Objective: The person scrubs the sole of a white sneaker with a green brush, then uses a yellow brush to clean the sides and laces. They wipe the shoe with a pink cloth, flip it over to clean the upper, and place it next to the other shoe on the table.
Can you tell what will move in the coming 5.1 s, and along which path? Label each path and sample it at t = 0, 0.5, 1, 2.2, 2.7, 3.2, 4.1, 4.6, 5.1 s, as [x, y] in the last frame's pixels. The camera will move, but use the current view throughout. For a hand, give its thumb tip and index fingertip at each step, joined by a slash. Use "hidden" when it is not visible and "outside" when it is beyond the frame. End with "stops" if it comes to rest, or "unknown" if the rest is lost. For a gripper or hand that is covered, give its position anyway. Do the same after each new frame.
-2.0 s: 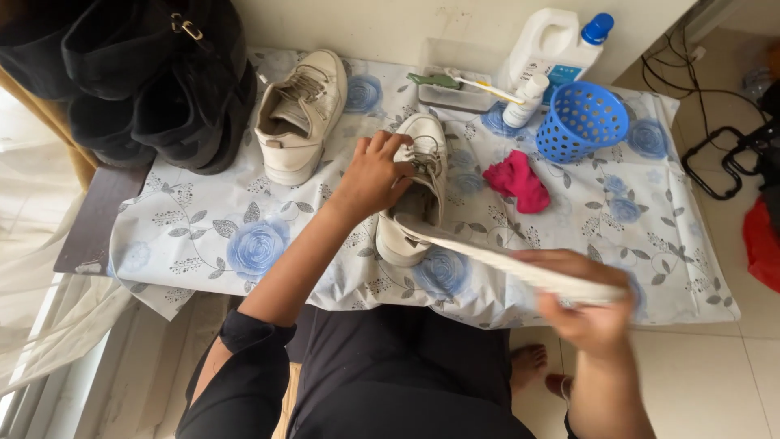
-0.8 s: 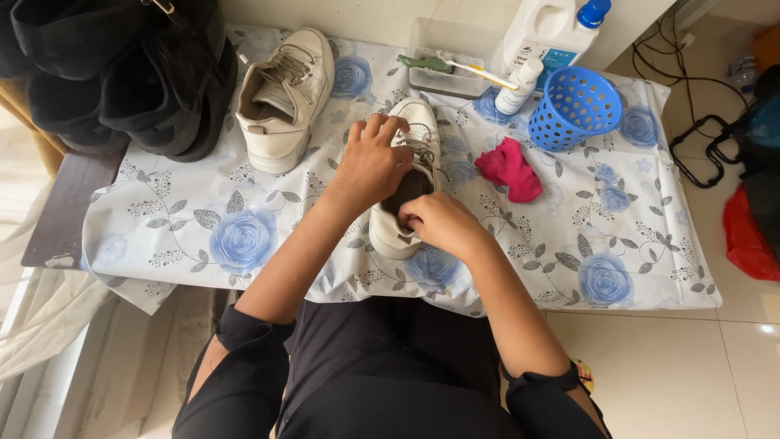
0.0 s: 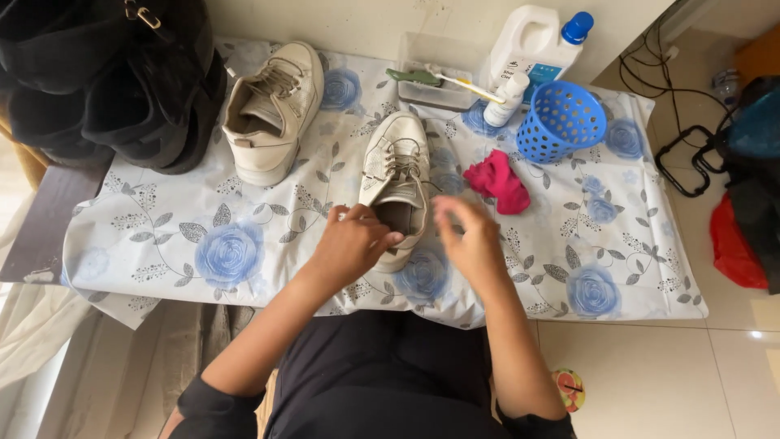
white sneaker with dark laces: [396, 187] [396, 187] [391, 194] [383, 203] [385, 204] [383, 201] [378, 207] stops
pink cloth: [497, 182] [497, 182] [497, 182] [370, 179] [363, 168] [425, 147] [356, 195] [338, 179] [338, 325]
left hand: [403, 238]/[386, 247] [373, 178]/[366, 180] [395, 168]/[392, 166] [347, 201]/[362, 204] [345, 213]/[355, 216] [351, 209]/[363, 198] [333, 197]/[329, 160] [307, 201]/[283, 179] [282, 207]/[273, 183]
right hand: [439, 216]/[435, 203] [441, 188]/[442, 189] [406, 171]/[410, 160] [397, 185]/[374, 182] [386, 172]/[367, 167] [432, 174]/[428, 145] [387, 209]/[358, 182] [367, 175]/[334, 163] [352, 326]/[340, 326]

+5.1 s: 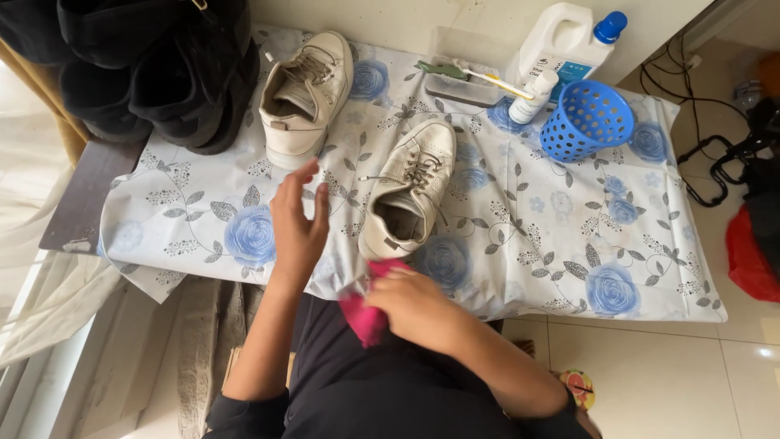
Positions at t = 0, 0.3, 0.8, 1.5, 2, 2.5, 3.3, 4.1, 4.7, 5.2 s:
white sneaker with dark laces: [409, 191] [409, 191] [409, 191] [409, 191] [415, 184] [478, 193] [690, 170] [642, 140] [626, 146] [620, 164]
white sneaker with beige laces: [306, 99] [306, 99] [320, 95] [503, 191] [488, 201] [541, 229] [748, 198] [684, 168] [675, 164] [677, 167]
pink cloth: [368, 305] [479, 208] [504, 200] [555, 195] stops
left hand: [322, 186]/[316, 162] [320, 168]/[286, 117] [299, 121]/[282, 128] [531, 243]/[527, 255] [429, 246]/[407, 234] [530, 277]/[496, 294] [779, 229]/[748, 235] [702, 196]/[684, 186] [663, 207]/[663, 201] [619, 235]/[641, 204]
right hand: [381, 306]/[370, 306] [499, 233]/[489, 208] [470, 211]/[485, 190] [548, 205]/[535, 192] [461, 276]/[488, 247] [548, 284]/[550, 302] outside/[772, 244] [710, 213]/[715, 210] [697, 205]/[724, 198] [663, 232]/[726, 224]

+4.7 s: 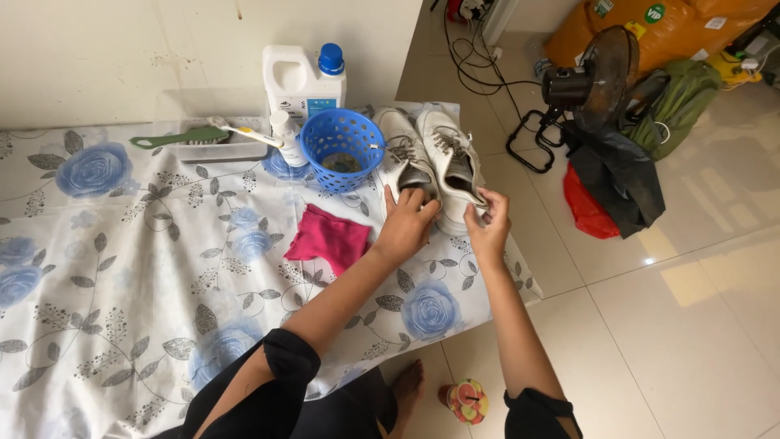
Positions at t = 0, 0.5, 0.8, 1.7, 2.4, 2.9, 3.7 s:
white sneaker with dark laces: [403, 161] [407, 178] stops
pink cloth: [328, 238] [328, 238] [324, 243] [232, 226] [91, 224] [41, 390] [276, 221]
left hand: [436, 217]/[434, 212] [387, 269]/[390, 234] [277, 296]/[266, 263] outside outside outside [118, 401]/[83, 339]
right hand: [468, 205]/[484, 192] [426, 252]/[467, 230] [324, 274]/[328, 238] [253, 235]/[219, 214] [105, 242]/[46, 238] [25, 402]/outside [282, 258]/[248, 235]

